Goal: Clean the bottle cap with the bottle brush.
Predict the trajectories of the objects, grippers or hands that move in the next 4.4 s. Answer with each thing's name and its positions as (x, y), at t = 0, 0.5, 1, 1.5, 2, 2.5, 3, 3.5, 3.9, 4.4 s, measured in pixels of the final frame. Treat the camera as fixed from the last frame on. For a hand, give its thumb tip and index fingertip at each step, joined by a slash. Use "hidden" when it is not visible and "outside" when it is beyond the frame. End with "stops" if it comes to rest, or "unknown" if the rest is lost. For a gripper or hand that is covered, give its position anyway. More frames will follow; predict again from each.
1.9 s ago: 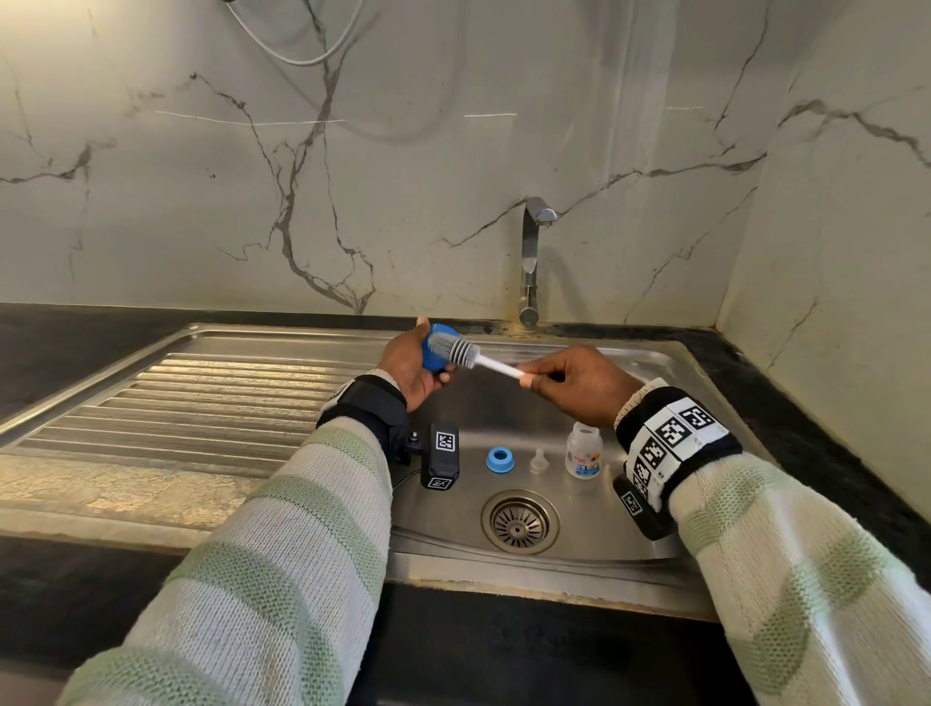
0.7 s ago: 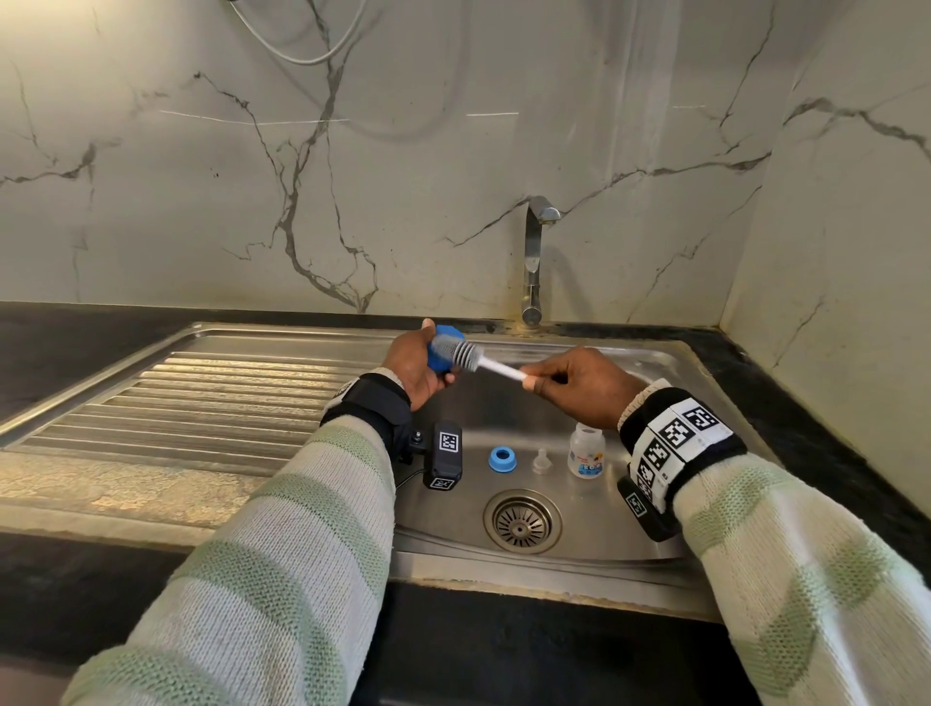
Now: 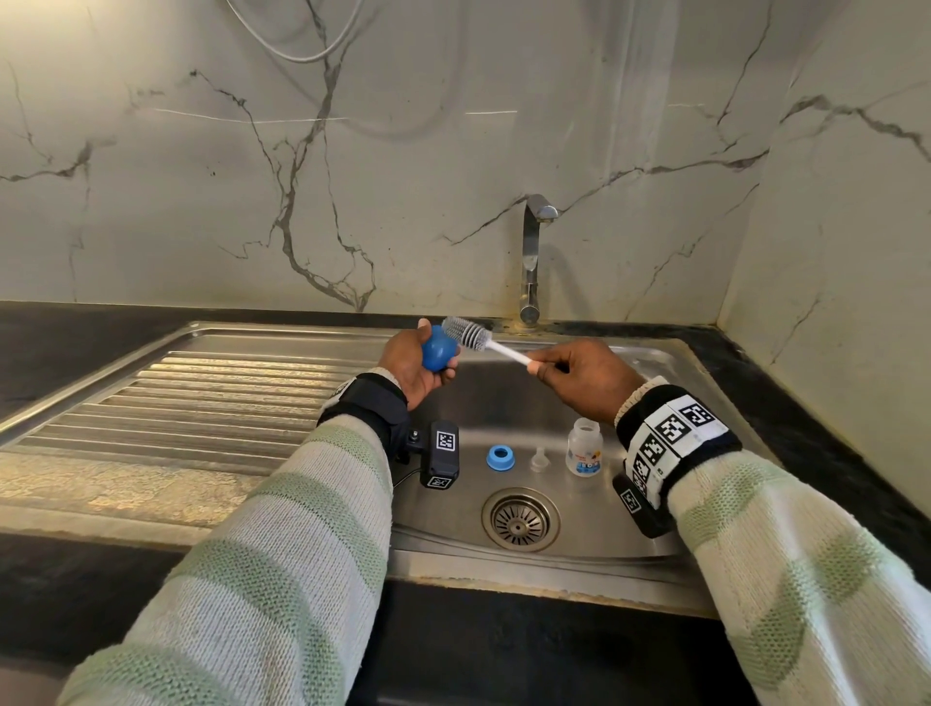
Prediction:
white and grey bottle brush: (516, 357) (515, 358) (516, 361) (509, 376) (509, 372) (516, 362) (520, 348) (516, 355) (509, 369) (511, 369)

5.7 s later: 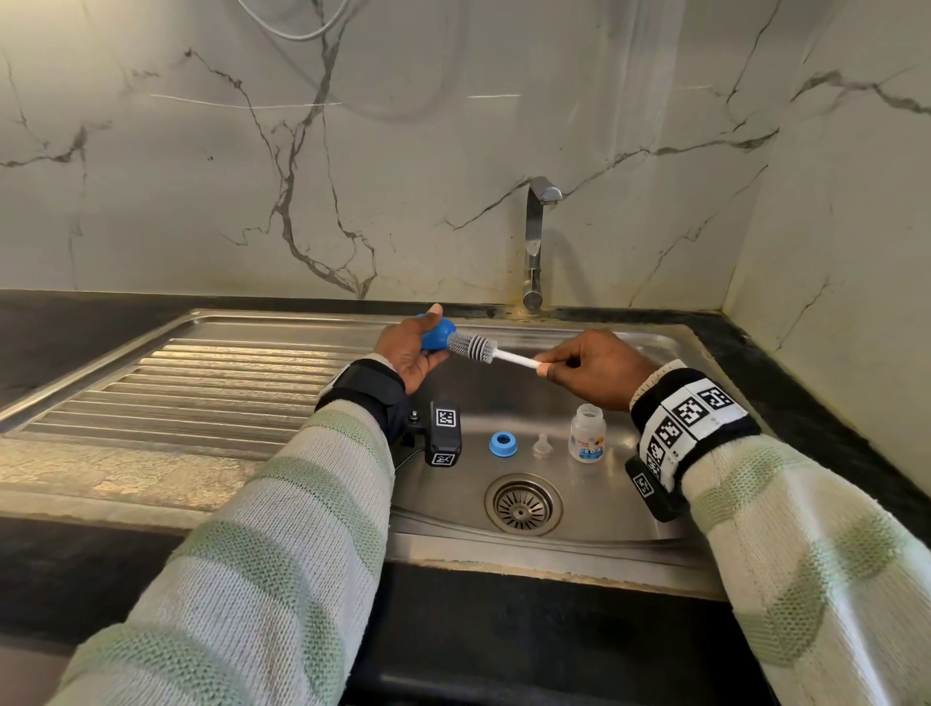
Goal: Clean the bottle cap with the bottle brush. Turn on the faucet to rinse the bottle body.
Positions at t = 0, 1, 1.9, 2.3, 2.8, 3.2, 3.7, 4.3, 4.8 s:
blue bottle cap: (436, 335) (445, 332) (458, 362) (467, 428) (474, 438) stops
white and grey bottle brush: (527, 362) (538, 347) (545, 349) (544, 358) (544, 364) (557, 364) (581, 350) (743, 325) (770, 355)
left hand: (443, 314)/(440, 320) (447, 313)/(443, 320) (479, 359)/(447, 375) (471, 429)/(462, 416) (469, 450)/(471, 425) (483, 422)/(468, 396) (522, 360)/(515, 364) (535, 375)/(542, 382) (544, 385)/(551, 394)
right hand: (541, 364)/(533, 358) (548, 353)/(543, 349) (556, 351)/(553, 352) (554, 362)/(548, 364) (553, 367)/(549, 370) (569, 369)/(563, 379) (597, 359)/(584, 351) (739, 340)/(738, 332) (782, 373)/(788, 374)

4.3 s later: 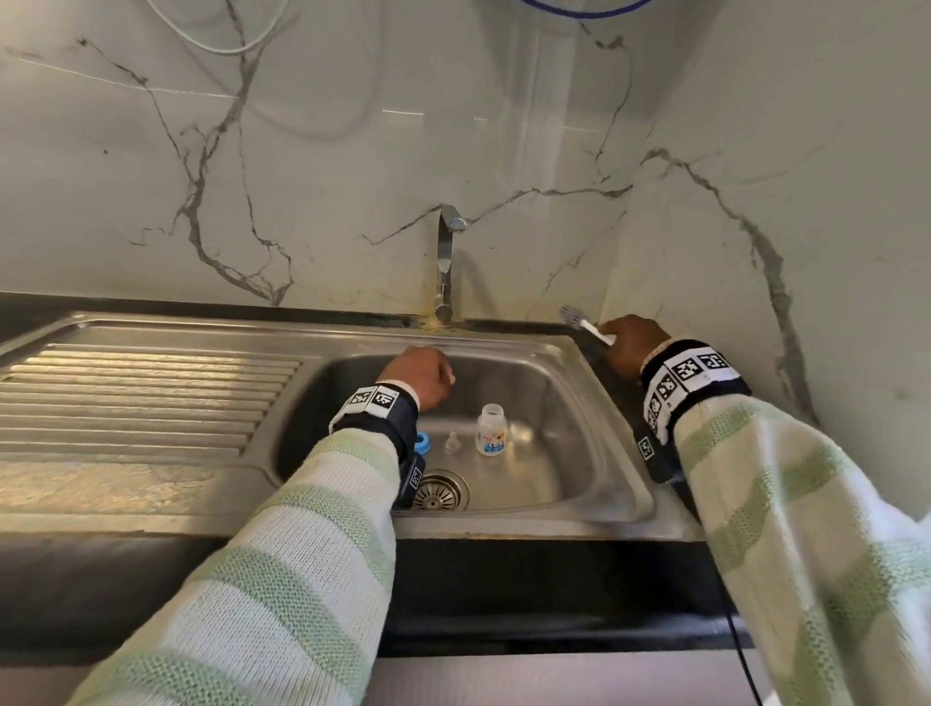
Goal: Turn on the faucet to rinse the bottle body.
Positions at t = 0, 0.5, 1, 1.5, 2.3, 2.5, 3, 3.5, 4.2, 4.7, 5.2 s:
white and grey bottle brush: (602, 336) (624, 360) (626, 364) (640, 380) (663, 407) stops
left hand: (444, 378)/(451, 384) (452, 386)/(459, 395) (455, 388)/(462, 396) (452, 388)/(457, 395) (424, 404)/(418, 410) (431, 401)/(427, 403) (420, 392)/(418, 396) (437, 310)/(433, 306) (438, 285)/(448, 289) stops
right hand: (601, 348)/(601, 342) (633, 374)/(638, 375) (637, 378)/(647, 375) (593, 342)/(603, 343) (480, 394)/(477, 404) (474, 395)/(471, 403) (462, 399)/(460, 405) (463, 383)/(461, 395) stops

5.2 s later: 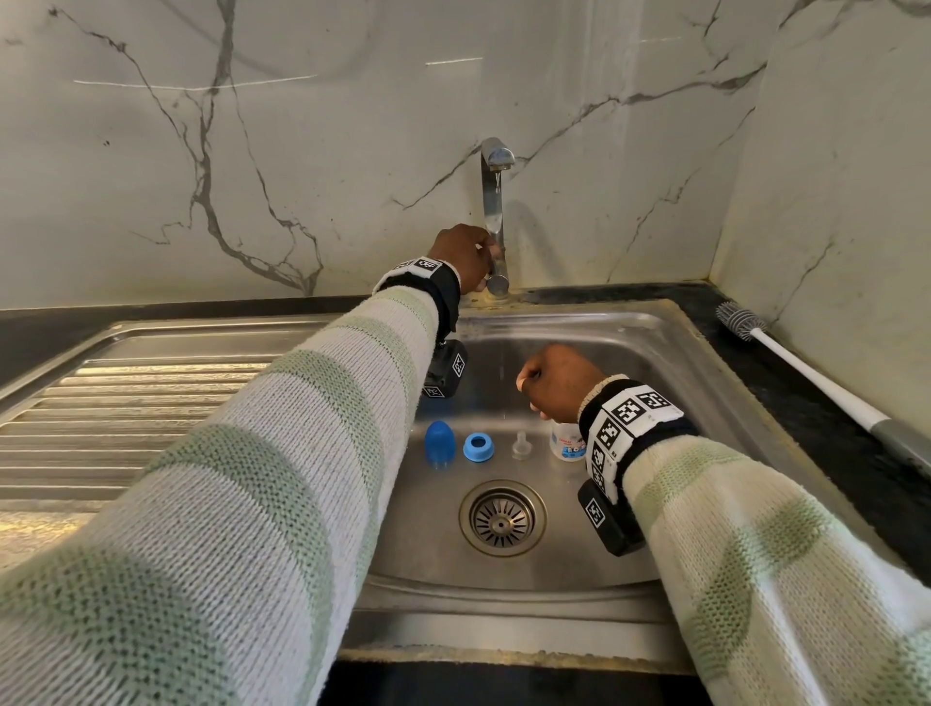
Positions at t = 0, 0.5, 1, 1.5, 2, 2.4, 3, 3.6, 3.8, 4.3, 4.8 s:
clear printed baby bottle: (567, 438) (567, 438) (567, 438) (567, 438) (569, 437) (538, 415) (497, 373) stops
left hand: (483, 252)/(493, 250) (481, 252)/(493, 255) (481, 251)/(493, 256) (483, 271)/(467, 252) (470, 330)/(469, 345) (478, 384)/(479, 388) (497, 381)/(490, 348) (506, 359)/(491, 342) (511, 359)/(494, 343) (513, 364)/(504, 357) (516, 368)/(496, 353)
right hand: (530, 379)/(525, 393) (532, 378)/(528, 393) (538, 375)/(537, 392) (554, 383)/(561, 373) (562, 432)/(566, 412) (521, 375)/(520, 390) (493, 364)/(498, 341) (513, 341)/(507, 343) (513, 341)/(503, 343) (506, 349)/(513, 337) (507, 354)/(510, 338)

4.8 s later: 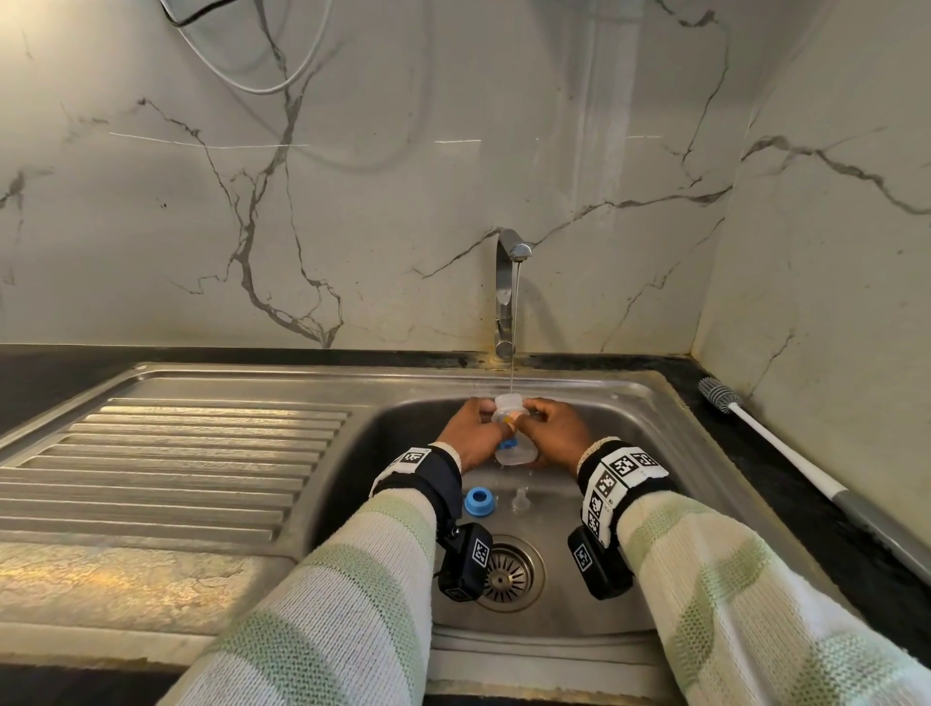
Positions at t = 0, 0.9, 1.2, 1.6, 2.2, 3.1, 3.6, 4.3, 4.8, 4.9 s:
clear printed baby bottle: (512, 431) (504, 424) (503, 424) (506, 411) (503, 411) (505, 401) (505, 405) (505, 400) (507, 409) (507, 409)
left hand: (522, 428)/(503, 413) (507, 419)/(505, 408) (499, 421)/(506, 410) (501, 415)/(496, 395) (498, 408)/(499, 402) (501, 400)/(498, 397) (510, 408)/(499, 398) (494, 394)/(492, 394) (510, 413)/(504, 404) (511, 407)/(500, 402)
right hand: (515, 414)/(516, 399) (503, 422)/(511, 394) (504, 446)/(509, 399) (500, 429)/(515, 399) (502, 428)/(515, 388) (521, 404)/(516, 375) (499, 426)/(511, 388) (522, 405)/(518, 383) (505, 431)/(517, 394) (501, 433)/(514, 394)

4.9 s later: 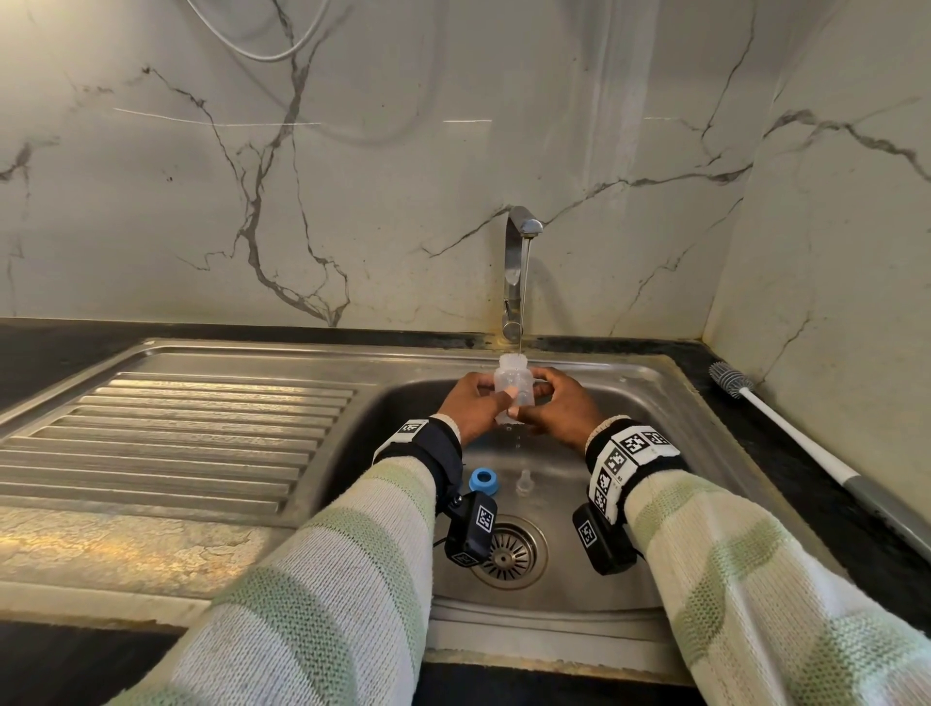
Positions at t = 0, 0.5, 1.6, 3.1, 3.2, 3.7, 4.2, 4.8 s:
clear printed baby bottle: (514, 389) (515, 381) (521, 386) (525, 388) (518, 407) (524, 430) (546, 493) (547, 422)
left hand: (518, 388)/(506, 382) (505, 382)/(503, 380) (498, 406)/(513, 392) (486, 405)/(497, 400) (487, 407)/(499, 402) (492, 426)/(496, 432) (485, 445)/(485, 448) (461, 435)/(460, 421)
right hand: (507, 413)/(521, 375) (511, 391)/(524, 364) (513, 399)/(523, 362) (514, 407)/(522, 380) (511, 411)/(518, 383) (518, 446)/(515, 415) (537, 498)/(554, 484) (543, 427)/(552, 415)

